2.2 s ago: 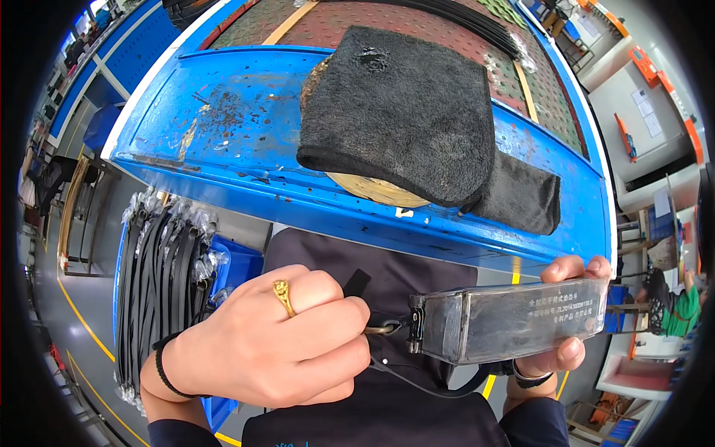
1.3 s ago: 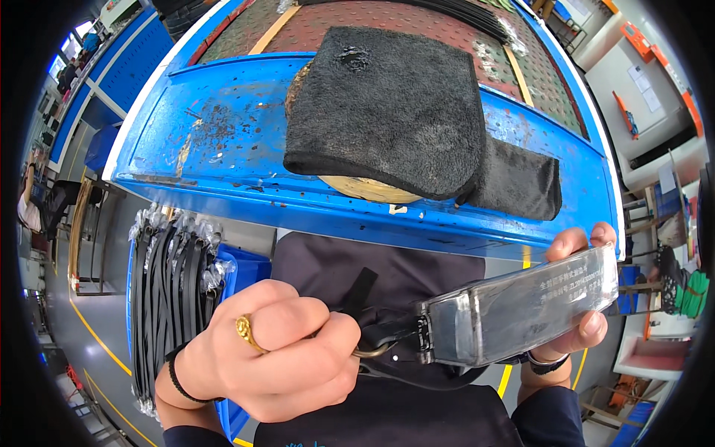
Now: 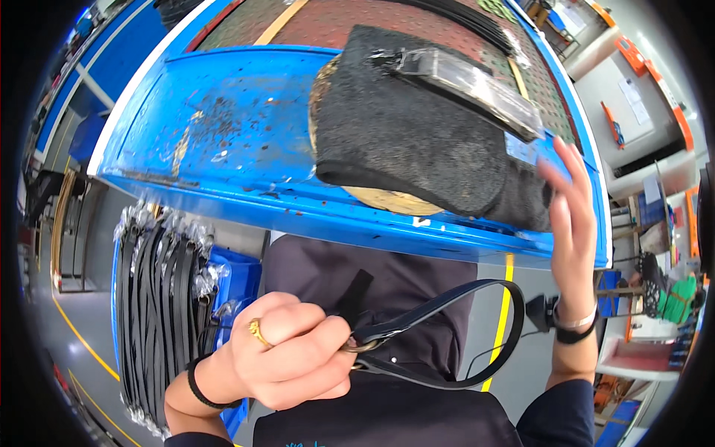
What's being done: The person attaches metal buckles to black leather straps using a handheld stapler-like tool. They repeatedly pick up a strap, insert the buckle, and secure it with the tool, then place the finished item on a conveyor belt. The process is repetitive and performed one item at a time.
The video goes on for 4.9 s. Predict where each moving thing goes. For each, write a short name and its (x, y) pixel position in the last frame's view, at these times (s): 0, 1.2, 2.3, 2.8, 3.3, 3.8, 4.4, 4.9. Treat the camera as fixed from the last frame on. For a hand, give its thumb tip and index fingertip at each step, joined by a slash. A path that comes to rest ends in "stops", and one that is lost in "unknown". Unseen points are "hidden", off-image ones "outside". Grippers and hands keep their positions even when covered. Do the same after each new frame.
black leather strap with metal clasps: (518, 307) (503, 287) (521, 391) (511, 354) (514, 389) (513, 385) outside outside
left hand: (342, 353)/(338, 351) (363, 356)/(362, 370) (333, 376)/(354, 365) (336, 370)/(344, 368) (337, 376)/(358, 368) (341, 378)/(360, 370) (141, 296)/(154, 263) (111, 287)/(117, 272)
right hand: (545, 197)/(541, 165) (448, 413)/(422, 348) (458, 398)/(427, 349) (543, 240)/(529, 205) (480, 405)/(434, 347) (470, 392)/(434, 337) (529, 213)/(533, 183) (508, 150)/(525, 95)

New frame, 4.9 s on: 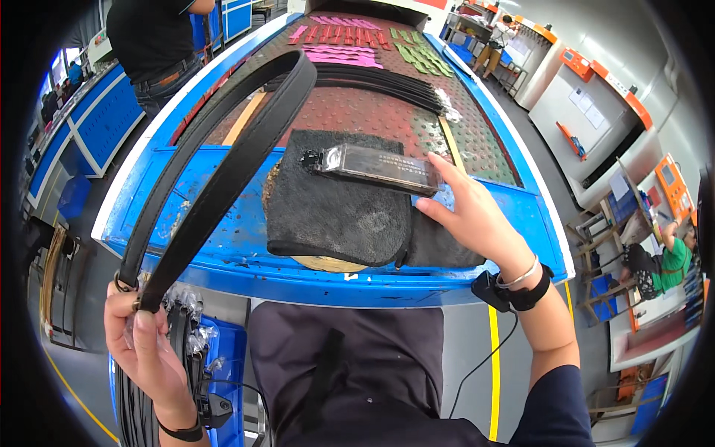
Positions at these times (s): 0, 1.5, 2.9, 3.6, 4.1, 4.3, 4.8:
clear plastic edge-paint applicator: (378, 169) (470, 330) (457, 175) (383, 186) stops
black leather strap with metal clasps: (302, 61) (444, 225) (196, 48) (309, 38) (453, 76) (456, 80) (461, 87)
left hand: (141, 312)/(143, 305) (338, 347)/(359, 330) (141, 276)/(151, 278) (236, 327)/(213, 325) (337, 344)/(337, 343) (340, 342)/(340, 343) (339, 346)/(348, 348)
right hand: (423, 208)/(435, 159) (535, 351)/(559, 256) (511, 197)/(517, 160) (459, 266)/(461, 248) (389, 397)/(374, 362) (389, 389)/(374, 352) (390, 405)/(372, 361)

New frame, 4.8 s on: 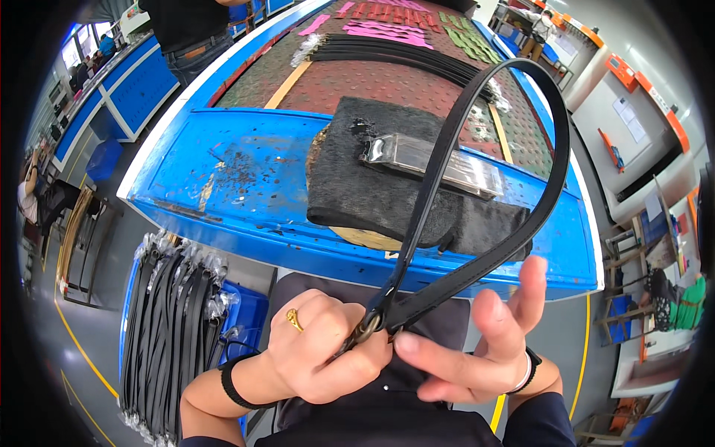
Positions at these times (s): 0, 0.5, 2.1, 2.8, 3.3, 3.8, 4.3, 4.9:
black leather strap with metal clasps: (531, 67) (501, 112) (542, 162) (536, 163) (576, 101) (629, 95) (616, 53) (580, 12)
left hand: (372, 331)/(383, 335) (352, 318)/(333, 300) (374, 346)/(387, 341) (369, 348)/(376, 342) (375, 321)/(379, 305) (523, 178)/(519, 197) (586, 212)/(585, 205) (590, 230)/(596, 213)
right hand: (415, 401)/(405, 351) (521, 260)/(520, 249) (480, 382)/(461, 328) (483, 359)/(466, 299) (518, 259)/(519, 239) (525, 271)/(528, 251) (584, 253)/(595, 227) (608, 236)/(615, 228)

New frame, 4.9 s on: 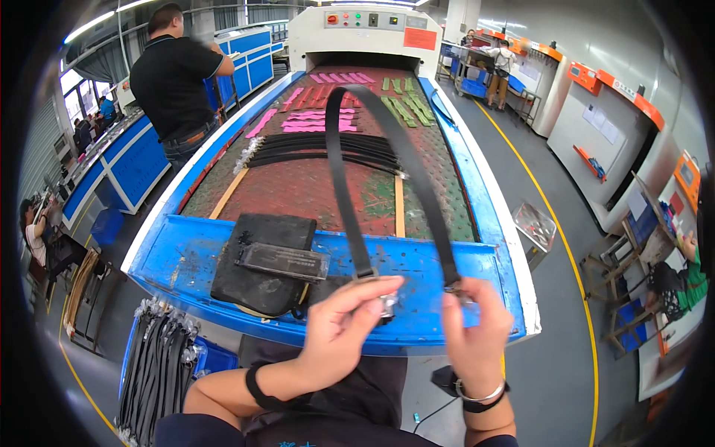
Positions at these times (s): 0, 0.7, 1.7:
black leather strap with metal clasps: (354, 89) (293, 188) (315, 157)
left hand: (376, 302)/(393, 284) (188, 192)/(189, 183) (241, 172)/(241, 173)
right hand: (450, 298)/(460, 288) (466, 210)/(473, 211) (404, 184)/(409, 185)

